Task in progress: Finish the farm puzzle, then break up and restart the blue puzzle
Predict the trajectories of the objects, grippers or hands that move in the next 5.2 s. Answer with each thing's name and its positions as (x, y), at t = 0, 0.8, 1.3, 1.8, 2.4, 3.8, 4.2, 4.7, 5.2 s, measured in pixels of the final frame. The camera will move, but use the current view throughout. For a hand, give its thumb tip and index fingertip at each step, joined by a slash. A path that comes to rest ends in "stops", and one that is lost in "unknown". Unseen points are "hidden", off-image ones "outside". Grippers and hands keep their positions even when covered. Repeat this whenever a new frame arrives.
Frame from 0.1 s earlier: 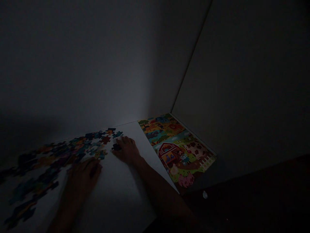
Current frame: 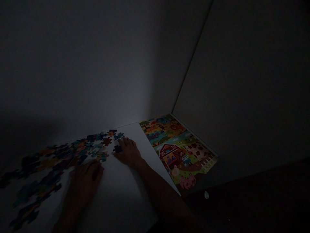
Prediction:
dark purple puzzle piece: (117, 149) (120, 149) (125, 143) (122, 144) (118, 147) (118, 147) (118, 147) (118, 147) (122, 146)
green and yellow puzzle piece: (103, 156) (103, 156) (103, 156) (103, 156) (103, 156) (118, 159) (110, 165) (101, 169) (104, 173)
pink puzzle piece: hidden hidden (99, 171) (100, 164) (99, 165) (105, 171) (104, 171) (82, 168) (82, 168)
left hand: (101, 168)/(100, 165) (103, 173)/(105, 167) (102, 175)/(95, 164) (99, 170)/(89, 161) (98, 170)/(90, 161) (105, 175)/(102, 168) (105, 173)/(101, 169) (101, 170)/(106, 161) (102, 173)/(110, 163)
right hand: (113, 155)/(119, 140) (118, 154)/(115, 148) (129, 145)/(127, 140) (128, 145)/(125, 142) (122, 149)/(121, 143) (120, 169)/(121, 159) (114, 162)/(119, 159) (104, 167)/(110, 163) (122, 151)/(124, 144)

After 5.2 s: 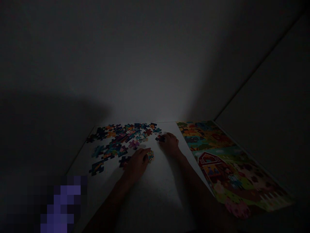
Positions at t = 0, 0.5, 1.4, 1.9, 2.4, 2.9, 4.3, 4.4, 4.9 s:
stack of puzzle pieces: hidden (149, 154) (151, 154) (147, 162) (148, 170) (148, 168) (145, 164) stops
left hand: (146, 156)/(151, 149) (144, 154)/(148, 146) (148, 156)/(148, 151) (145, 167)/(147, 162) (146, 174)/(149, 169) (145, 171)/(149, 168) (145, 167)/(147, 160) (144, 169)/(148, 161) (145, 168)/(148, 163)
right hand: (160, 143)/(162, 137) (150, 154)/(149, 147) (153, 156)/(151, 153) (150, 166)/(148, 163) (134, 152)/(133, 147) (146, 143)/(144, 136) (143, 142)/(141, 139) (144, 143)/(143, 139) (151, 146)/(156, 142)

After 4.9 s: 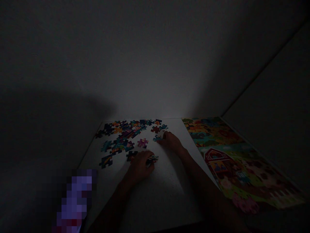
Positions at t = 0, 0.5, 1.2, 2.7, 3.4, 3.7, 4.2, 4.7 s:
stack of puzzle pieces: (152, 159) (152, 159) (153, 160) (153, 157) (152, 155) (151, 153) stops
orange and navy puzzle piece: (158, 122) (158, 122) (158, 122) (165, 129) (158, 140) hidden hidden hidden
left hand: (151, 162)/(154, 157) (150, 163)/(154, 157) (150, 163)/(153, 155) (150, 161)/(153, 154) (150, 158)/(152, 151) (151, 156)/(149, 148) (151, 156)/(152, 152) (151, 155)/(151, 149)
right hand: (157, 141)/(161, 137) (155, 134)/(156, 130) (166, 133)/(167, 126) (163, 126)/(166, 125) (160, 142)/(163, 138) (157, 153)/(156, 149) (157, 136)/(153, 135) (146, 126)/(148, 121)

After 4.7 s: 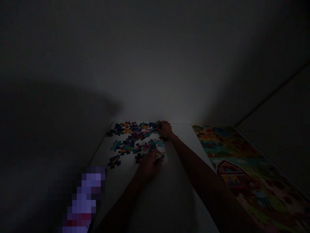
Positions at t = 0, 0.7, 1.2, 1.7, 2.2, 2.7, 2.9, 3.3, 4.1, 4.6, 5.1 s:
stack of puzzle pieces: (159, 157) (160, 158) (161, 163) (179, 187) (178, 183) (175, 183) (176, 181) (173, 176) (168, 167) (154, 187) (149, 180)
blue puzzle piece: (156, 126) (174, 138) (172, 141) (172, 147) stops
navy and red puzzle piece: (139, 157) (139, 157) (139, 157) (139, 157) (144, 158) (154, 153) (154, 154) (159, 155) hidden hidden hidden
left hand: (160, 160)/(159, 154) (162, 160)/(160, 155) (161, 165)/(163, 161) (178, 194)/(178, 182) (177, 191)/(180, 177) (175, 186)/(176, 179) (174, 186)/(176, 178) (173, 180)/(173, 175) (171, 172)/(170, 159) (150, 192)/(156, 185) (146, 189)/(150, 176)
right hand: (155, 130)/(157, 125) (177, 138)/(178, 137) (173, 142)/(174, 137) (148, 156)/(146, 154) (145, 164)/(143, 155) (158, 157)/(154, 148) (157, 160)/(153, 148) (159, 157)/(158, 151) (160, 147)/(157, 146) (141, 155)/(140, 147) (151, 178)/(153, 176)

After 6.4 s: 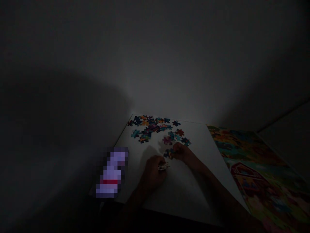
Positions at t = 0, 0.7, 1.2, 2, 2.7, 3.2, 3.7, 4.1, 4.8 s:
stack of puzzle pieces: (164, 166) (161, 164) (161, 163) (159, 157) (161, 166) (164, 169) (165, 169) (165, 169) (166, 172)
left hand: (161, 172)/(165, 165) (160, 169)/(163, 161) (160, 167)/(162, 162) (161, 162)/(161, 153) (160, 171)/(165, 161) (161, 174)/(168, 164) (162, 175)/(168, 164) (160, 175)/(168, 164) (161, 178)/(168, 167)
right hand: (171, 155)/(175, 152) (156, 139)/(153, 135) (159, 145)/(161, 145) (167, 150)/(165, 149) (148, 144)/(146, 138) (157, 154)/(159, 142) (161, 144)/(159, 137) (145, 138)/(145, 130) (135, 137)/(139, 131)

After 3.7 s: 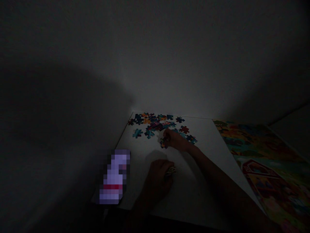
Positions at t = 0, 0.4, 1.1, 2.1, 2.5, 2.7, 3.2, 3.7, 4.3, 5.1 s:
stack of puzzle pieces: (171, 171) (170, 171) (172, 174) (169, 162) (170, 168) (169, 168) (169, 168) (165, 162) stops
crimson and blue puzzle piece: hidden hidden hidden (150, 128) (155, 140) (156, 141) (158, 142) (167, 153) hidden hidden
magenta puzzle piece: hidden hidden hidden hidden (154, 131) (154, 131) (154, 131) (154, 131) (156, 133) (172, 153)
left hand: (167, 177)/(174, 165) (166, 177)/(174, 166) (167, 180)/(174, 169) (166, 172)/(170, 156) (166, 177)/(172, 165) (165, 176)/(171, 166) (166, 175)/(171, 166) (161, 169)/(165, 158) (164, 171)/(168, 158) (164, 169)/(165, 159)
right hand: (165, 143)/(163, 136) (147, 137)/(147, 128) (137, 137)/(140, 130) (157, 136)/(154, 135) (157, 147)/(156, 145) (156, 147)/(156, 139) (159, 147)/(159, 138) (170, 156)/(168, 152) (155, 136)/(156, 133) (173, 153)/(174, 151)

